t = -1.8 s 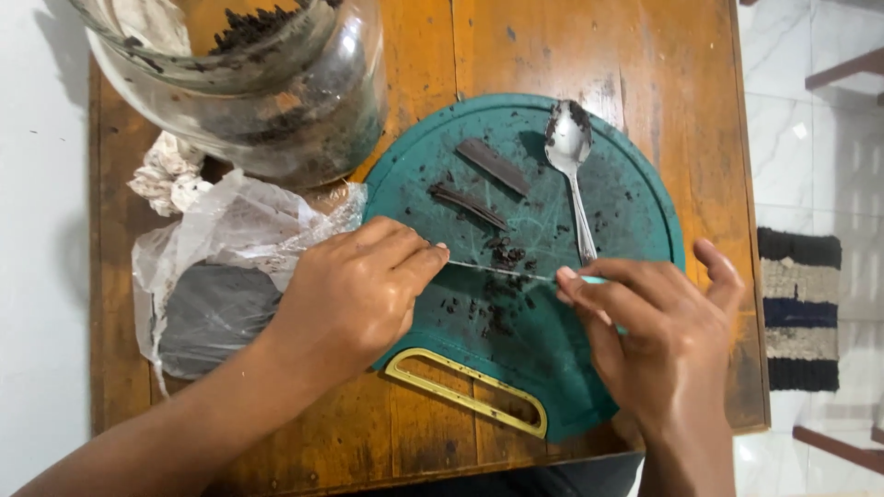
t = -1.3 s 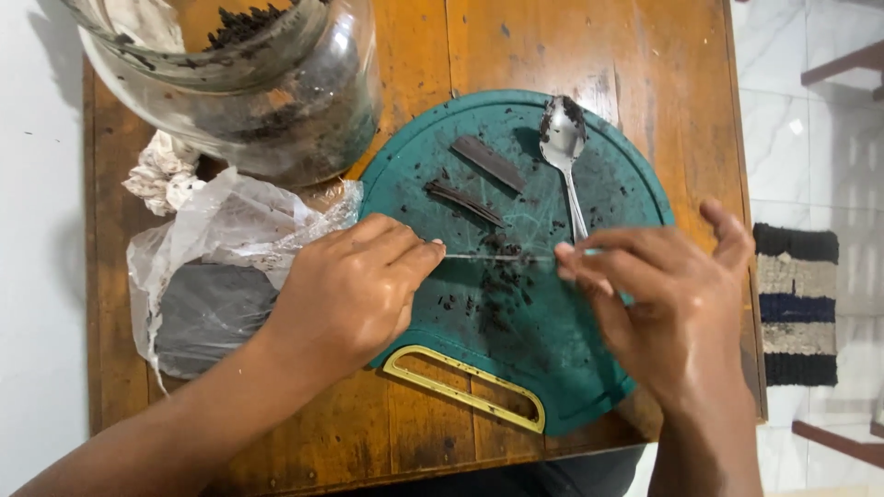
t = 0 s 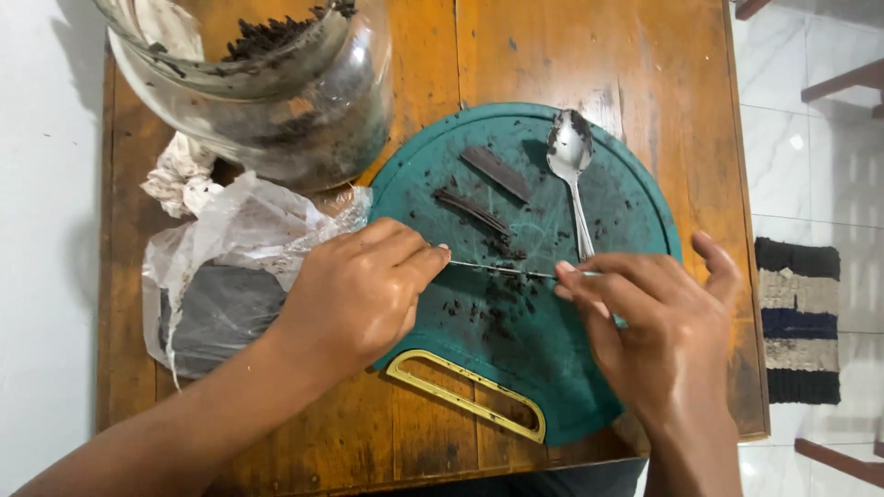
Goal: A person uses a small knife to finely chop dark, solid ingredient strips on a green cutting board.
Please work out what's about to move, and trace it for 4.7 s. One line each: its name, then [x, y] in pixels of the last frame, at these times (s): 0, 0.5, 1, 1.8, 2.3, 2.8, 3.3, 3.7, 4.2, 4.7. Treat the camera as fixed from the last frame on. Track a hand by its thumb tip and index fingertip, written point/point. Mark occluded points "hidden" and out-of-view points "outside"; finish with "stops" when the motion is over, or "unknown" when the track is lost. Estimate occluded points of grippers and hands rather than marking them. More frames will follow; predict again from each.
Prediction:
small knife with teal handle: [533, 275] [532, 275] [532, 272] [531, 272] [529, 263] [524, 234] [526, 239] [533, 261] [532, 271] [531, 261]
left hand: [408, 269]/[440, 249] [415, 265]/[444, 247] [415, 267]/[443, 249] [404, 268]/[439, 251] [400, 267]/[436, 252] [408, 246]/[433, 227] [430, 243]/[437, 227] [440, 252]/[446, 243] [437, 258]/[446, 249] [424, 249]/[444, 240]
right hand: [559, 282]/[567, 292] [558, 287]/[558, 289] [559, 282]/[560, 287] [557, 279]/[558, 289] [557, 273]/[561, 269] [548, 238]/[552, 243] [549, 249]/[549, 249] [561, 263]/[563, 277] [564, 276]/[557, 278] [562, 268]/[558, 270]

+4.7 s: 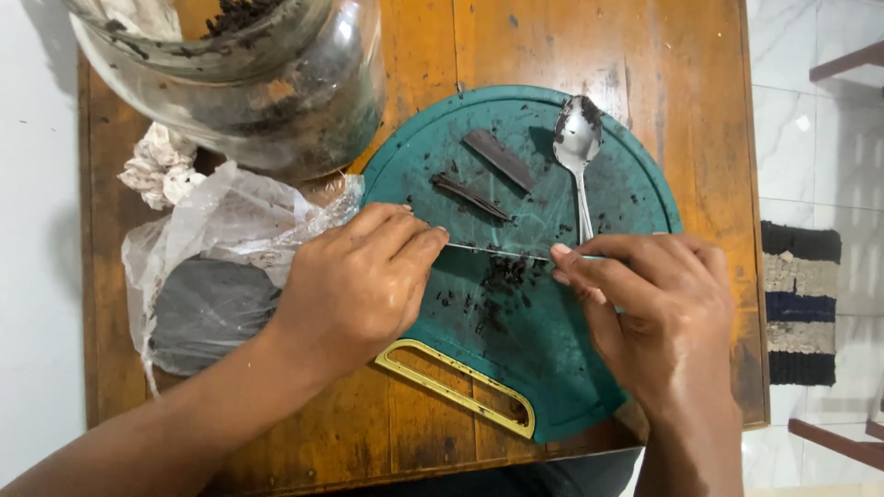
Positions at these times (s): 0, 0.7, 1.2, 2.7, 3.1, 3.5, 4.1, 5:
small knife with teal handle: [530, 257] [531, 275] [524, 280] [515, 311] [520, 290] [519, 279] [517, 262] [515, 258]
left hand: [419, 244]/[439, 234] [412, 256]/[441, 240] [402, 261]/[434, 243] [400, 272]/[427, 272] [401, 269]/[437, 251] [401, 266]/[433, 245] [401, 261]/[432, 239] [400, 262]/[430, 237]
right hand: [563, 264]/[559, 267] [571, 285]/[554, 283] [562, 287]/[544, 289] [562, 329]/[541, 328] [548, 305]/[543, 306] [551, 282]/[545, 296] [551, 272]/[541, 277] [539, 265]/[539, 272]

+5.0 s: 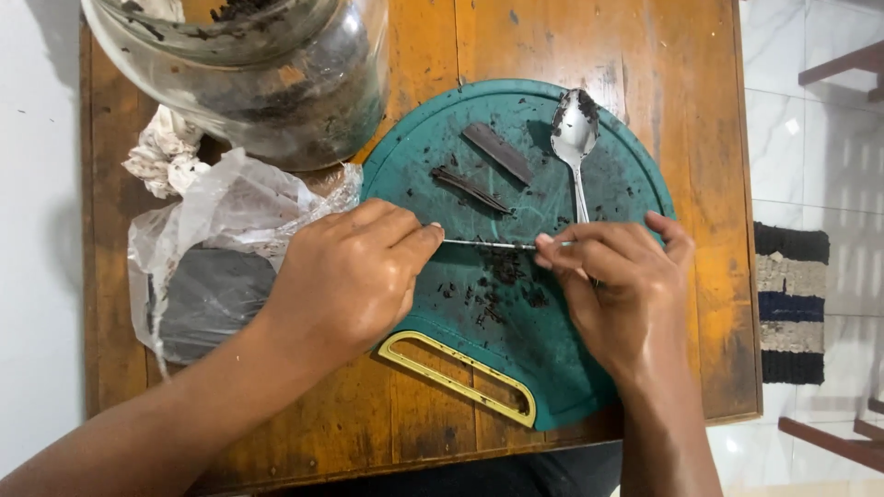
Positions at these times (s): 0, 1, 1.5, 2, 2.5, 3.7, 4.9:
small knife with teal handle: [518, 247] [516, 277] [520, 253] [517, 246] [520, 256] [518, 248] [516, 242]
left hand: [405, 251]/[435, 227] [405, 257]/[436, 245] [413, 252]/[438, 233] stops
right hand: [541, 254]/[542, 260] [540, 290]/[545, 300] [544, 266]/[546, 267] [543, 249]/[546, 254] [546, 264]/[550, 271] [547, 254]/[547, 258] [543, 245]/[540, 253]

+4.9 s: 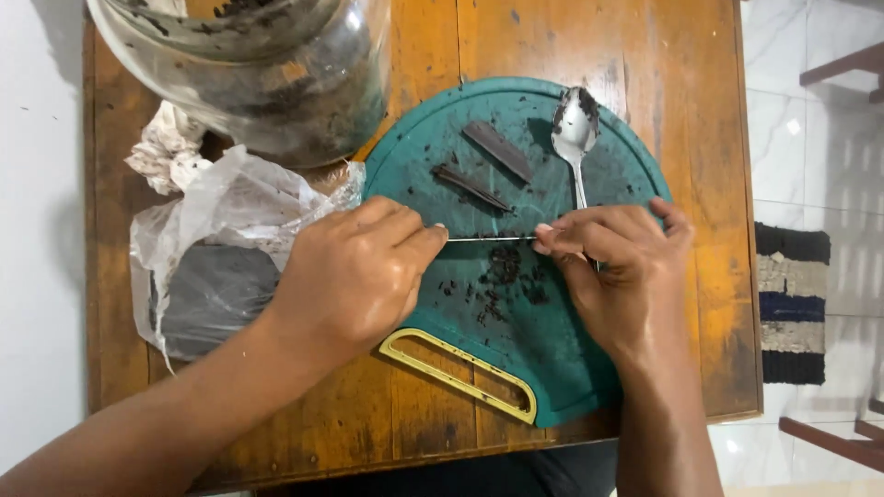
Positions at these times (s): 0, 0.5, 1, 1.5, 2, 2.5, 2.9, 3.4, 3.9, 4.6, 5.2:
small knife with teal handle: [517, 237] [516, 252] [517, 258] [515, 259] [506, 268] [508, 280] [507, 282] [515, 263] [511, 250] [509, 257] [501, 291]
left hand: [411, 245]/[437, 229] [413, 245]/[438, 232] [412, 249]/[439, 235] [416, 248]/[439, 236] [396, 250]/[425, 249] [413, 252]/[427, 249] [410, 252]/[422, 258] [420, 250]/[435, 248] [410, 253]/[434, 235] [395, 253]/[425, 253] [400, 252]/[420, 259]
right hand: [544, 241]/[541, 249] [540, 260]/[540, 269] [541, 263]/[541, 276] [538, 268]/[541, 279] [532, 277]/[529, 278] [530, 293]/[529, 290] [524, 296]/[534, 300] [536, 267]/[540, 280] [533, 251]/[534, 267] [529, 259]/[534, 271] [532, 319]/[521, 301]

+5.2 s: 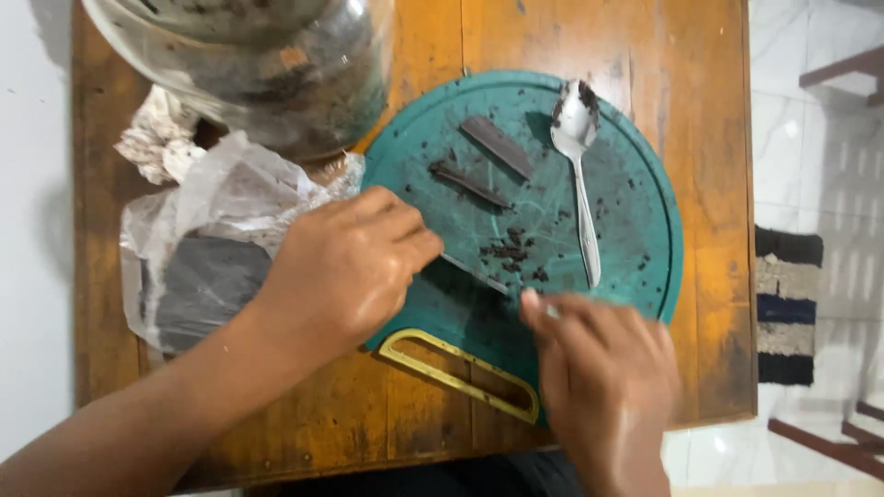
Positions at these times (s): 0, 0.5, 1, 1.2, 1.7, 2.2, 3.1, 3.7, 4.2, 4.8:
small knife with teal handle: [504, 290] [482, 313] [488, 313] [487, 317] [498, 302] [509, 286] [526, 262] [525, 269] [525, 268] [524, 247]
left hand: [401, 248]/[422, 255] [383, 261]/[411, 260] [392, 270]/[399, 277] [385, 271]/[397, 281] [380, 283]/[392, 283] [408, 260]/[405, 282] [440, 257]/[423, 273] [437, 254]/[442, 250] [437, 255]/[425, 270] [434, 256]/[420, 271]
right hand: [535, 318]/[525, 300] [518, 349]/[497, 331] [537, 343]/[503, 333] [520, 345]/[506, 336] [523, 320]/[516, 324] [541, 291]/[526, 302] [558, 254]/[548, 279] [551, 272]/[550, 296] [552, 268]/[549, 278] [550, 247]/[545, 251]

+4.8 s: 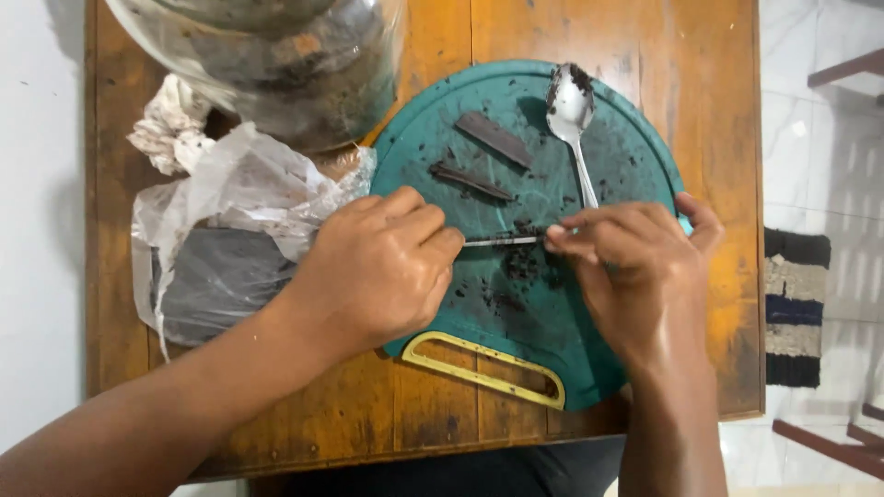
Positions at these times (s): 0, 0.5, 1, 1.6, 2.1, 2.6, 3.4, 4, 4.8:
small knife with teal handle: [532, 240] [528, 230] [534, 244] [561, 261] [558, 270] [556, 295] [553, 323] [547, 307] [542, 293]
left hand: [441, 248]/[427, 263] [439, 242]/[424, 254] [444, 239]/[447, 237] [465, 236]/[479, 225] [478, 245]/[473, 246] [467, 253]/[461, 264] [457, 263]/[442, 295] [462, 265]/[452, 282] [458, 255]/[445, 274]
right hand: [558, 241]/[553, 245] [549, 215]/[549, 232] [553, 244]/[558, 262] [581, 270]/[584, 281] [583, 274]/[580, 282] [572, 302]/[586, 332] [614, 327]/[572, 335] [587, 309]/[568, 333] [579, 295]/[560, 320]

